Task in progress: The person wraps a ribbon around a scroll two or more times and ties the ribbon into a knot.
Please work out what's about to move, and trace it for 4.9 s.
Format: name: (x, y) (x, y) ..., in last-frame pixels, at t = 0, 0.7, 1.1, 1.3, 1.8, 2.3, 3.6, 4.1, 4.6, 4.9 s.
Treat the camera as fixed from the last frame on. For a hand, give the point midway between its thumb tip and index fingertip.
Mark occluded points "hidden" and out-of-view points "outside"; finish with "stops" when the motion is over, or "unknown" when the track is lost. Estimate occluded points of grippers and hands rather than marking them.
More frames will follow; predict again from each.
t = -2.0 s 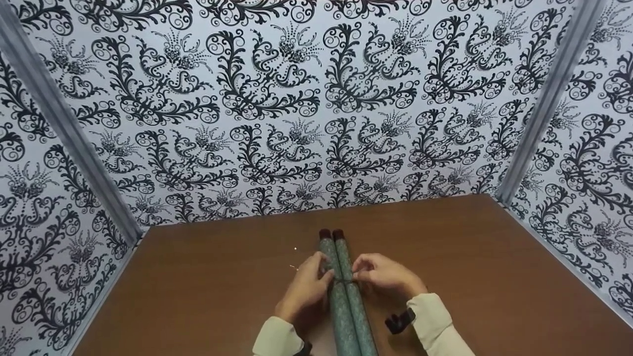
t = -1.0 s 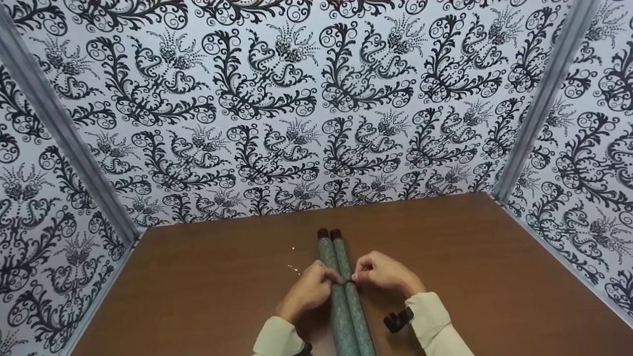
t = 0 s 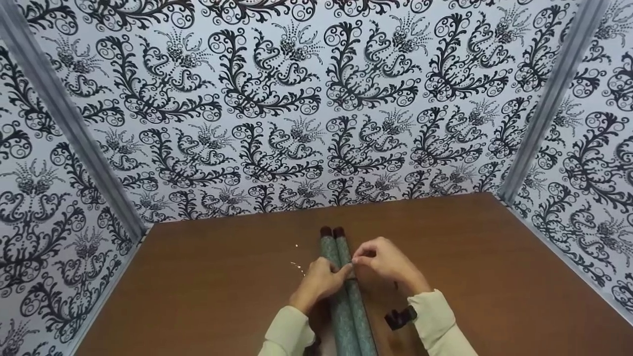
brown ribbon: (352, 271) (351, 268) (349, 268) (349, 267) (349, 269) (343, 276) stops
left hand: (346, 277) (346, 275) (344, 274) (343, 273) (341, 277) (333, 282) (340, 272) (345, 276) (344, 274) (344, 270)
right hand: (355, 263) (357, 277) (351, 276) (346, 275) (349, 268) (346, 271) (345, 279) stops

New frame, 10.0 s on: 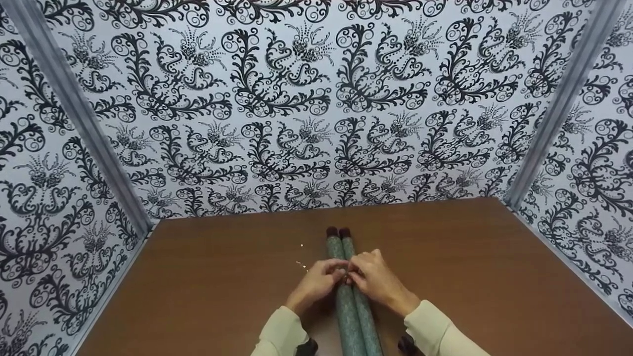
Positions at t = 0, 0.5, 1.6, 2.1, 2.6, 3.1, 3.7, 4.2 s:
left hand: (349, 271) (349, 275) (332, 284) (327, 288) (323, 290) (326, 289) (328, 279) (327, 280)
right hand: (350, 275) (352, 275) (364, 283) (367, 285) (369, 285) (370, 287) (376, 283) (375, 301)

